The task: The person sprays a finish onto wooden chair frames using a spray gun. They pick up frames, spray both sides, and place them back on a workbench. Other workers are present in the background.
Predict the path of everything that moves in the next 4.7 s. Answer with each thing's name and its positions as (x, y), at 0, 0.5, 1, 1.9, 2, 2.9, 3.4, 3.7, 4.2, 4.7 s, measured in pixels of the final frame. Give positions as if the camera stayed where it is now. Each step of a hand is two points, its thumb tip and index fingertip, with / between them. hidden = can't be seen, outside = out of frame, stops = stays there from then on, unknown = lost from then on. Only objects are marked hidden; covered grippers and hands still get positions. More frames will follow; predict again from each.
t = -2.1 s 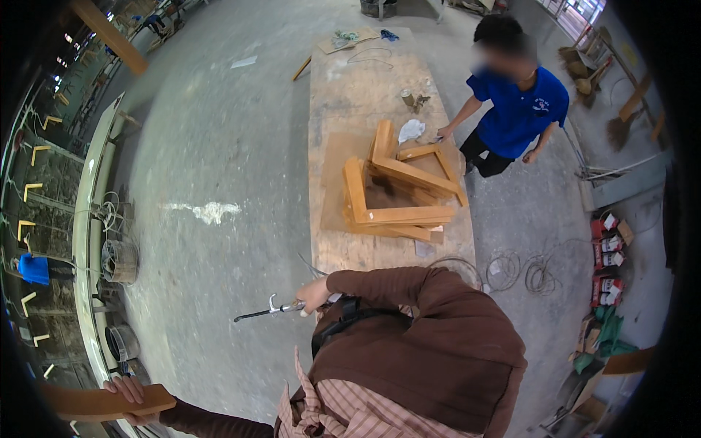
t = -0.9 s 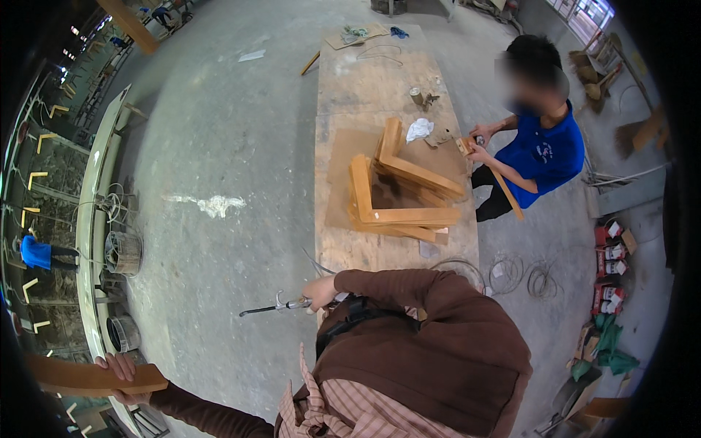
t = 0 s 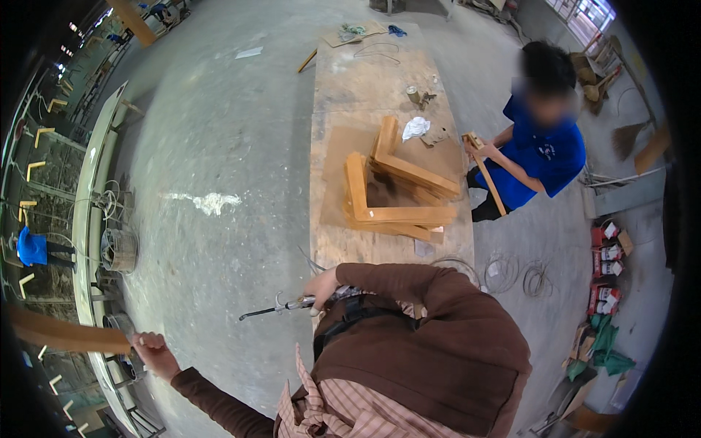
left hand: (138, 341)/(138, 335) (268, 339)/(271, 344) (306, 348)/(307, 351) (313, 344)/(311, 345) (313, 346)/(311, 347) (312, 345)/(311, 347) (314, 341)/(314, 343) stops
right hand: (316, 315)/(315, 308) (322, 310)/(317, 307) stops

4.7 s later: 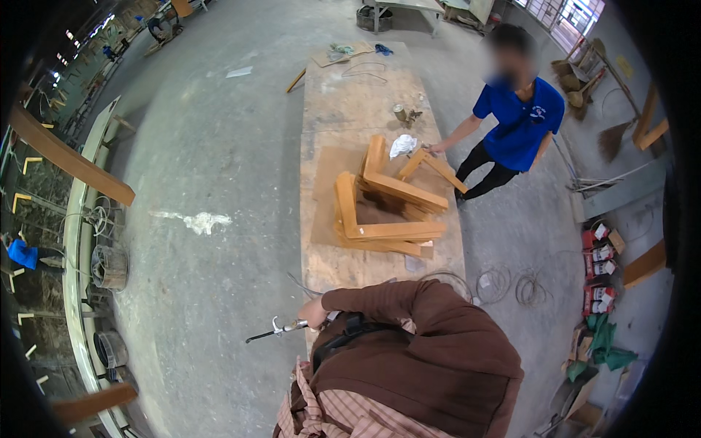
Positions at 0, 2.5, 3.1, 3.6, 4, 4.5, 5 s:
metal spray gun with long black nozzle: (296, 325) (315, 281) (148, 304) (79, 345) (102, 343) (110, 345) (102, 368)
left hand: (306, 357)/(308, 360) (77, 370)/(75, 372) (88, 367)/(86, 365) (86, 356)/(86, 359) (79, 345)/(79, 348) (66, 354)/(61, 352) (79, 416)/(66, 368)
right hand: (318, 330)/(317, 328) (324, 294)/(319, 290) (181, 329)/(170, 315) (113, 365)/(104, 351) (130, 360)/(123, 351) (139, 366)/(130, 353) (134, 394)/(121, 373)

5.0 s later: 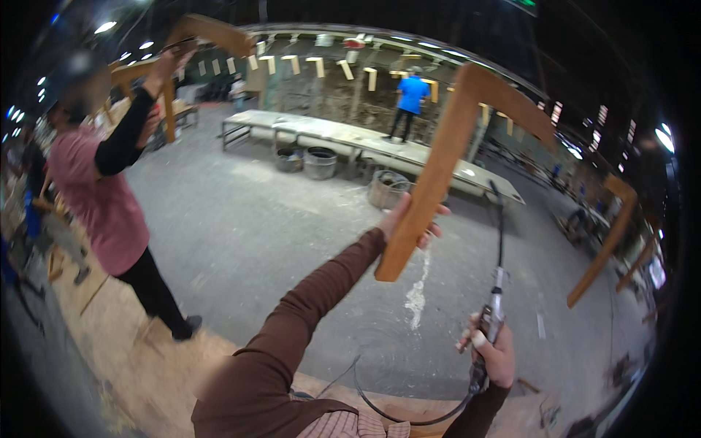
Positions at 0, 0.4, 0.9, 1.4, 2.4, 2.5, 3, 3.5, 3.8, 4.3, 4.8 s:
metal spray gun with long black nozzle: (493, 314) (503, 320) (511, 291) (497, 313) (477, 344) (477, 344) (457, 357) (446, 371) (438, 383) (424, 392) (429, 386)
L-shaped wooden chair frame: (449, 142) (498, 195) (488, 194) (498, 189) (522, 152) (520, 151) (537, 156) (556, 184) (568, 206) (575, 219) (577, 223)
left hand: (400, 188)/(440, 209) (455, 259)/(452, 237) (451, 260)/(438, 239) (464, 251)/(452, 230) (497, 215)/(482, 200) (496, 212)/(482, 197) (513, 215)/(497, 198) (528, 243)/(516, 225) (540, 266)/(528, 248) (542, 274)/(533, 257) (542, 282)/(539, 256)
right hand: (475, 334)/(475, 318) (480, 338)/(482, 320) (492, 305)/(492, 298) (482, 325)/(482, 320) (466, 358)/(463, 354) (464, 359)/(461, 356) (449, 372)/(447, 363) (438, 381)/(437, 378) (431, 394)/(428, 390) (412, 399)/(413, 394) (416, 392)/(425, 384)

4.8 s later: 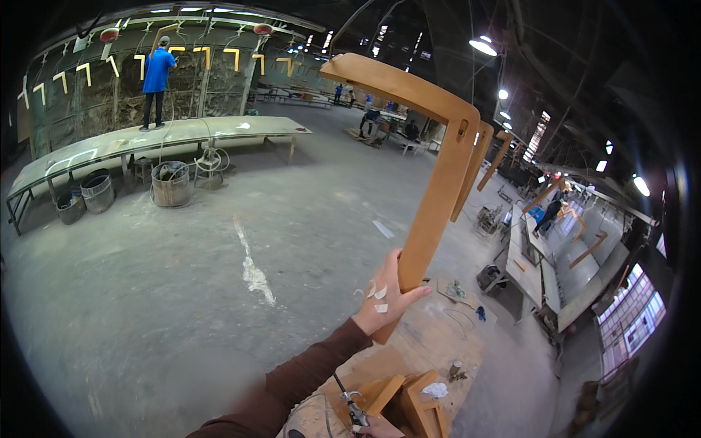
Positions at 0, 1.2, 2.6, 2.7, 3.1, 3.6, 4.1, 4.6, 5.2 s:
metal spray gun with long black nozzle: (357, 414) (354, 422) (365, 418) (369, 420) (372, 411) (336, 398) (355, 280) (367, 233) (303, 339)
L-shaped wooden chair frame: (445, 184) (492, 231) (458, 175) (448, 174) (440, 174) (487, 155) stops
L-shaped wooden chair frame: hidden hidden hidden hidden hidden (194, 60) (134, 94) (137, 91) (159, 74)
left hand: (427, 289)/(403, 252) (482, 337)/(485, 292) (428, 256)/(443, 249) (423, 248)/(444, 247) (408, 240)/(409, 244) (188, 151)/(140, 108) (139, 179)/(153, 151) (137, 185)/(159, 154) (96, 196)/(175, 204)
right hand: (353, 429)/(350, 413) (350, 436)/(348, 432) (357, 433)/(358, 424) (359, 433)/(360, 424) (366, 430)/(364, 422) (335, 412)/(332, 409) (343, 312)/(336, 293) (335, 259)/(333, 246) (291, 383)/(275, 352)

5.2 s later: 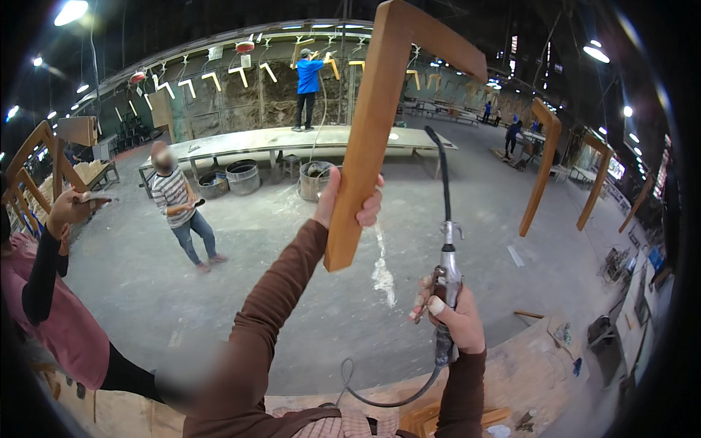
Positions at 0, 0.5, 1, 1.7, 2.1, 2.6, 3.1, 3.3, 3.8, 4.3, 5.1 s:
metal spray gun with long black nozzle: (447, 274) (470, 273) (462, 215) (375, 306) (314, 345) (291, 344) (327, 364) (330, 362) (331, 343) (296, 318) (281, 323)
L-shaped wooden chair frame: (375, 104) (396, 116) (385, 106) (305, 116) (247, 121) (238, 145) (188, 147) (173, 134) (198, 130) (196, 114) (196, 114)
L-shaped wooden chair frame: (57, 170) (57, 170) (57, 170) (57, 170) (57, 170) (57, 170) (57, 170) (57, 170) (57, 170) (57, 170) (22, 192)
left hand: (327, 167)/(380, 183) (436, 220)/(439, 204) (443, 212)/(428, 194) (379, 195)/(380, 175) (311, 167)/(330, 174) (290, 173)/(315, 191) (335, 217)/(338, 194) (338, 247)/(346, 219) (340, 227)/(348, 209) (184, 237)/(179, 224) (58, 189)/(36, 185)
right hand: (431, 300)/(425, 284) (444, 299)/(446, 278) (433, 239)/(439, 229) (351, 324)/(363, 314) (295, 355)/(304, 348) (273, 355)/(283, 344) (303, 368)/(316, 358) (308, 369)/(318, 359) (307, 358)/(318, 343) (280, 334)/(286, 323) (268, 336)/(274, 326)

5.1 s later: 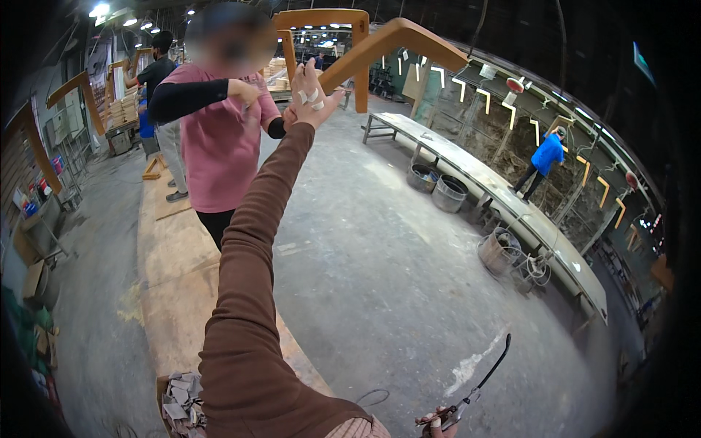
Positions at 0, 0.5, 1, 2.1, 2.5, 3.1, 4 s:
metal spray gun with long black nozzle: (453, 416) (452, 412) (458, 423) (572, 362) (576, 383) (566, 376) (546, 364)
L-shaped wooden chair frame: (359, 57) (442, 120) (517, 180) (534, 189) (571, 242) (589, 254) (587, 248)
left hand: (342, 89)/(313, 60) (426, 150)/(426, 145) (499, 218)/(501, 226) (501, 228)/(509, 238) (501, 249)/(539, 273) (555, 315)/(549, 293) (545, 304)/(540, 279)
right hand: (436, 418)/(442, 409) (435, 414)/(440, 404) (443, 422)/(448, 415) (557, 366)/(559, 358) (556, 393)/(558, 387) (542, 382)/(551, 369) (527, 366)/(530, 361)

